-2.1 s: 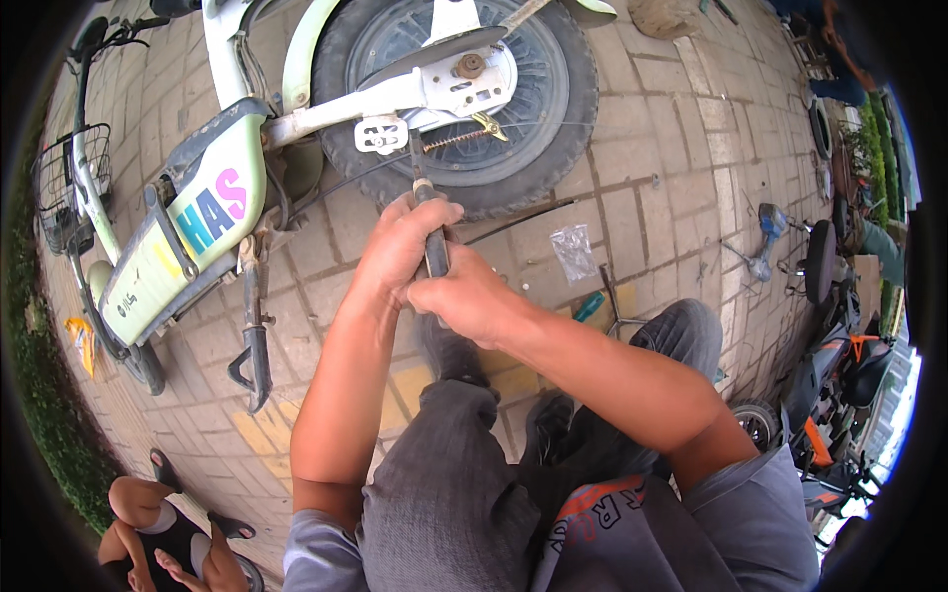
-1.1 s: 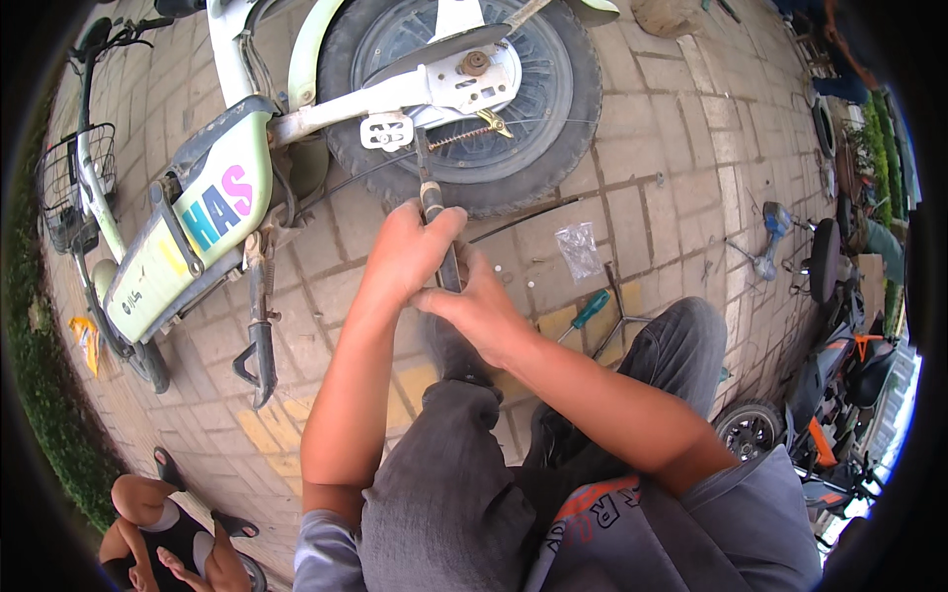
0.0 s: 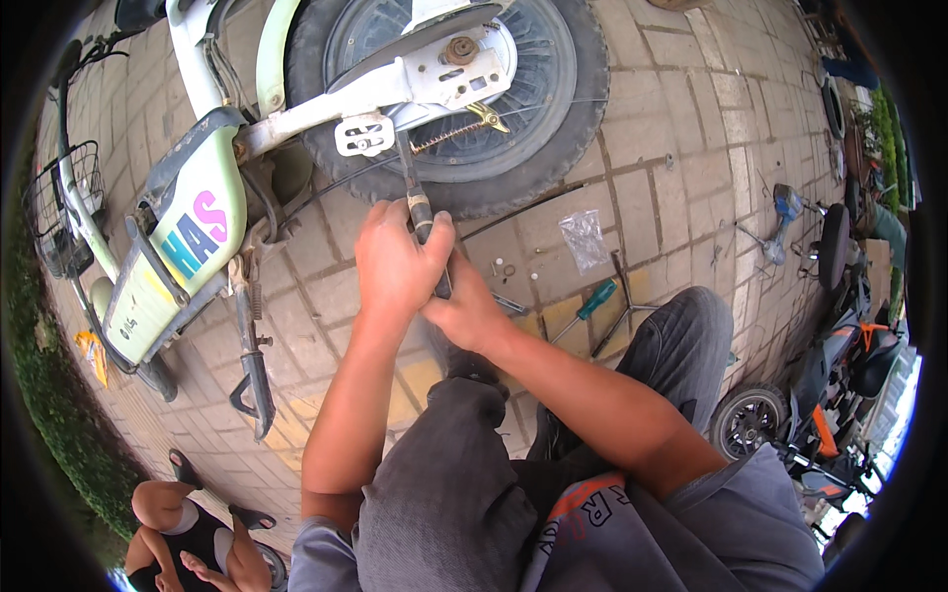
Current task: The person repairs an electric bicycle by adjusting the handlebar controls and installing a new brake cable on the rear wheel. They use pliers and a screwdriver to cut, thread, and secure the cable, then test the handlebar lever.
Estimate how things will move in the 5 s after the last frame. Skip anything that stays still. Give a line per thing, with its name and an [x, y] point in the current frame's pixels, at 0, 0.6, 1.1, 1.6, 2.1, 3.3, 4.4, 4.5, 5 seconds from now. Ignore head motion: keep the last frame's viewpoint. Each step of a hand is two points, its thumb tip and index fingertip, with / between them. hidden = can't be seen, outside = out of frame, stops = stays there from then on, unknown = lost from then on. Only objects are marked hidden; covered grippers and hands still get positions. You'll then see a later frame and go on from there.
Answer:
metal pliers: [419, 204] [411, 197] [459, 210] [515, 278] [495, 157] [650, 225] stops
left hand: [441, 216]/[416, 223] [431, 207]/[405, 210] [433, 208]/[430, 212] [354, 200]/[373, 194] [336, 168]/[348, 169] [381, 155]/[388, 161] [354, 159]/[369, 181] stops
right hand: [410, 293]/[420, 244] [398, 286]/[407, 236] [486, 303]/[466, 262] [579, 309]/[568, 289] [570, 210]/[558, 166] [498, 225]/[495, 213] [399, 143]/[394, 151] stops

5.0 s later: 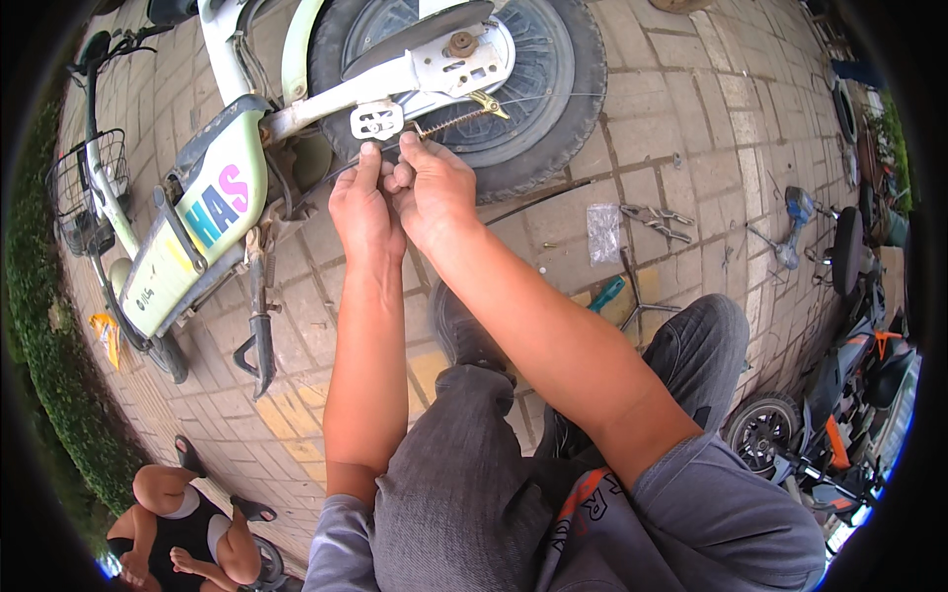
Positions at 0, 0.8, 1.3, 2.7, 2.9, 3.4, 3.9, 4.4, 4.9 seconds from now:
Y-shaped socket wrench: [638, 306] [638, 306] [638, 306] [638, 306] [638, 306] [638, 297] [701, 235] [490, 118] [458, 122]
brake cable with spring: [437, 127] [443, 127] [421, 127] [442, 134] [438, 131] [450, 117] [438, 129] [454, 128] [457, 127]
left hand: [367, 145]/[379, 165] [425, 139]/[439, 146] [464, 104]/[477, 103] [462, 143]/[498, 112] [460, 144]/[494, 109] [457, 134]/[488, 106] [460, 142]/[489, 111] [486, 143]/[503, 116] [489, 140]/[505, 118]
right hand: [408, 130]/[403, 140] [546, 154]/[550, 166] [639, 247]/[648, 246] [579, 85]/[573, 95] [599, 99]/[577, 110] [629, 302]/[640, 293] [683, 238]/[689, 233] [605, 148]/[589, 125] [595, 137]/[587, 120]

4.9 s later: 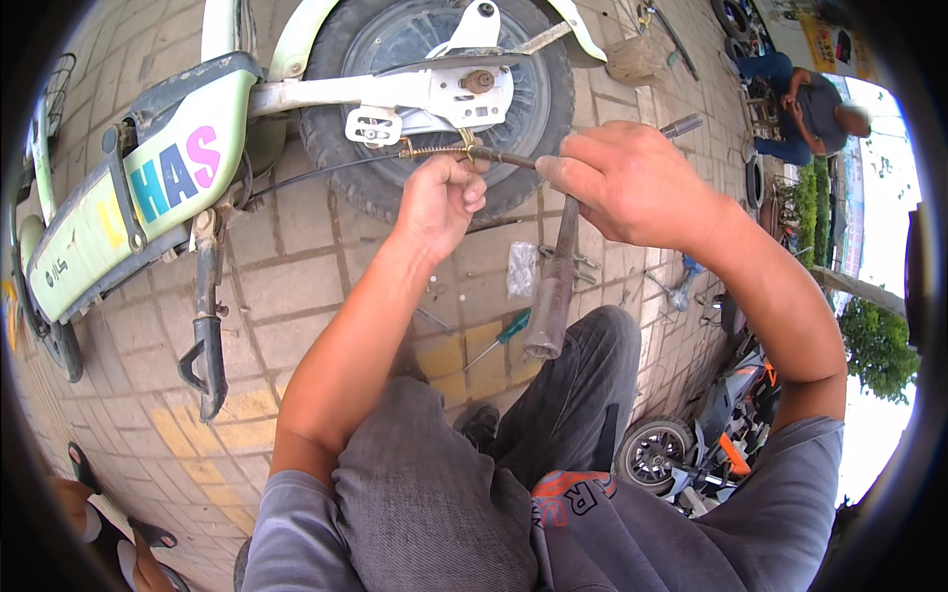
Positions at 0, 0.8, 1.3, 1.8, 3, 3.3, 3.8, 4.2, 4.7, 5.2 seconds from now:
Y-shaped socket wrench: [575, 178] [573, 146] [473, 278] [497, 251] [451, 290] [566, 302] [602, 192] [588, 165] [574, 177] [579, 168]
left hand: [464, 172]/[480, 154] [467, 175]/[480, 157] [462, 152]/[479, 152] [461, 161]/[474, 152] [464, 169]/[476, 146] [463, 170]/[474, 146] [467, 171]/[476, 153] [468, 176]/[474, 159] [462, 171]/[470, 158] [463, 169]/[473, 156]
right hand: [583, 195]/[585, 181] [548, 160]/[538, 144] [485, 183]/[465, 179] [491, 186]/[496, 161] [455, 299]/[453, 290] [559, 315]/[559, 278] [602, 190]/[581, 171] [588, 165]/[583, 159] [574, 176]/[576, 171] [569, 167]/[573, 166]

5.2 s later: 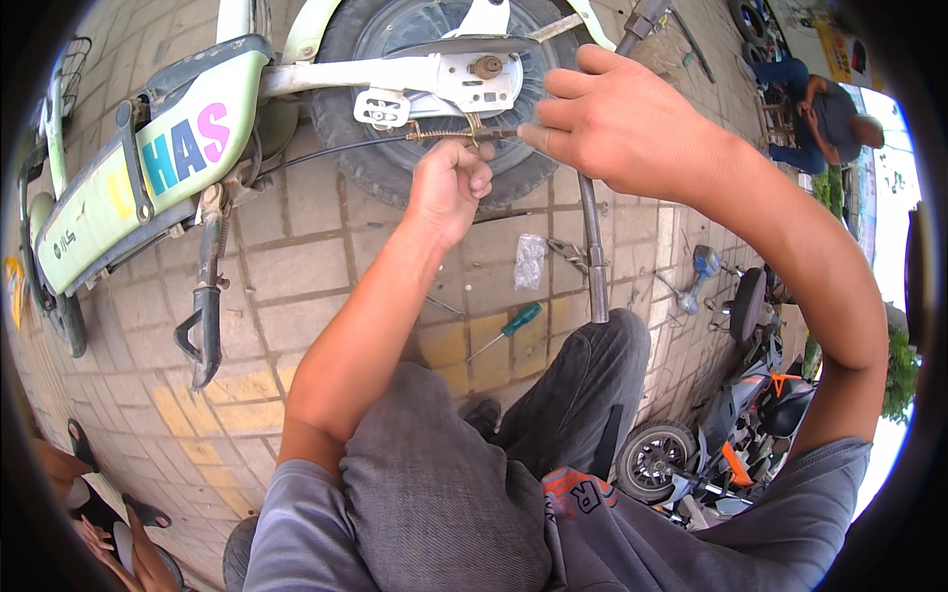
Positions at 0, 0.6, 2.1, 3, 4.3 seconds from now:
Y-shaped socket wrench: [582, 148] [569, 172] [548, 153] [555, 160] [570, 174]
left hand: [471, 154]/[482, 142] [474, 150]/[487, 142] [472, 159]/[478, 147] [609, 259]/[636, 290] [576, 314]/[565, 298]
right hand: [574, 150]/[579, 150] [587, 132]/[529, 127] [533, 162]/[537, 173] [477, 25]/[484, 21] [552, 164]/[556, 157]

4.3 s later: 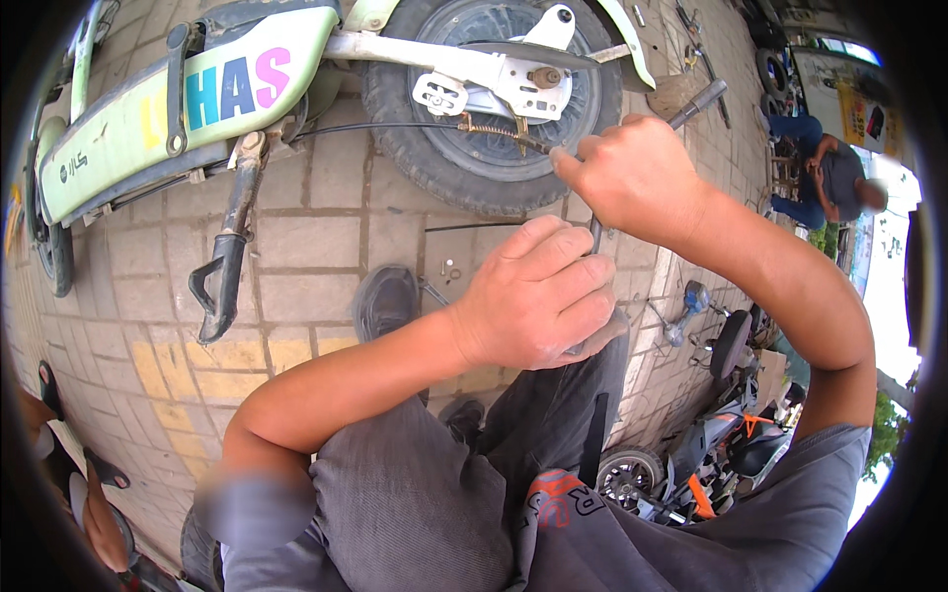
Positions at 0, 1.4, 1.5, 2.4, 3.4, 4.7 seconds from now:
Y-shaped socket wrench: [600, 192] [578, 189] [599, 171] [656, 362] stops
green-handled screwdriver: [510, 332] [510, 332] [510, 332] [510, 332] [624, 149] [628, 142]
left hand: [599, 319]/[596, 301] [602, 215]/[559, 220] [601, 204]/[570, 204] [374, 131]/[373, 128] [369, 132]/[370, 130] [361, 125]/[366, 123]
right hand: [594, 180]/[597, 174] [569, 204]/[576, 199] [573, 191]/[578, 185] [585, 332]/[588, 339] [641, 170]/[629, 163] [640, 154]/[618, 145]

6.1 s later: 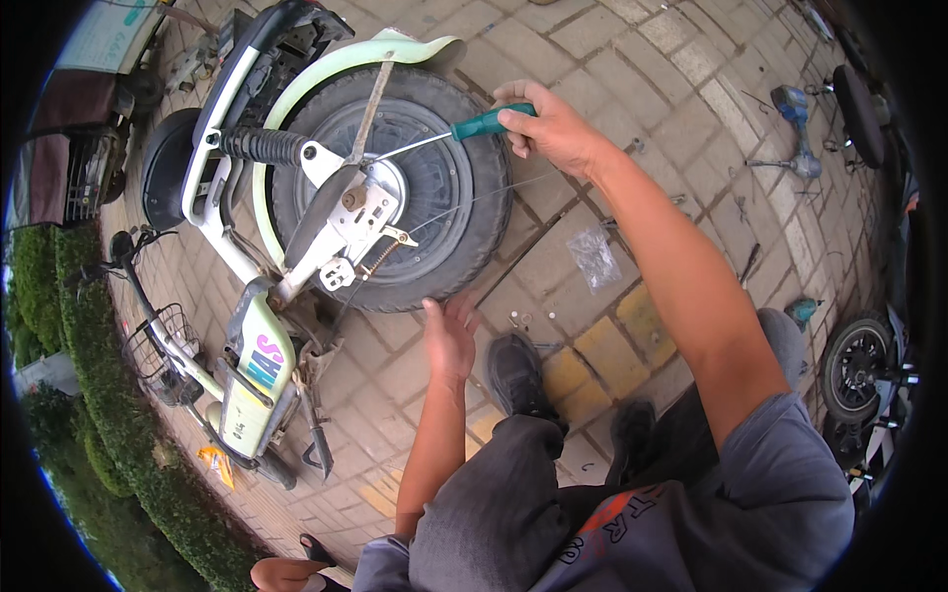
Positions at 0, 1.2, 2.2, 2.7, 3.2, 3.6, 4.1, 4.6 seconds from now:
left hand: [404, 301]/[425, 283] [369, 301]/[388, 277] [370, 305]/[385, 297] [367, 273]/[376, 275] [355, 303]/[359, 292] [379, 304]/[390, 284] [370, 300]/[384, 282] [370, 280]/[378, 273]
right hand: [501, 100]/[498, 109] [506, 104]/[506, 123] [515, 100]/[509, 125] [510, 89]/[509, 110] [514, 115]/[501, 114] [511, 117]/[499, 119] [520, 120]/[505, 126] [529, 109]/[514, 107]

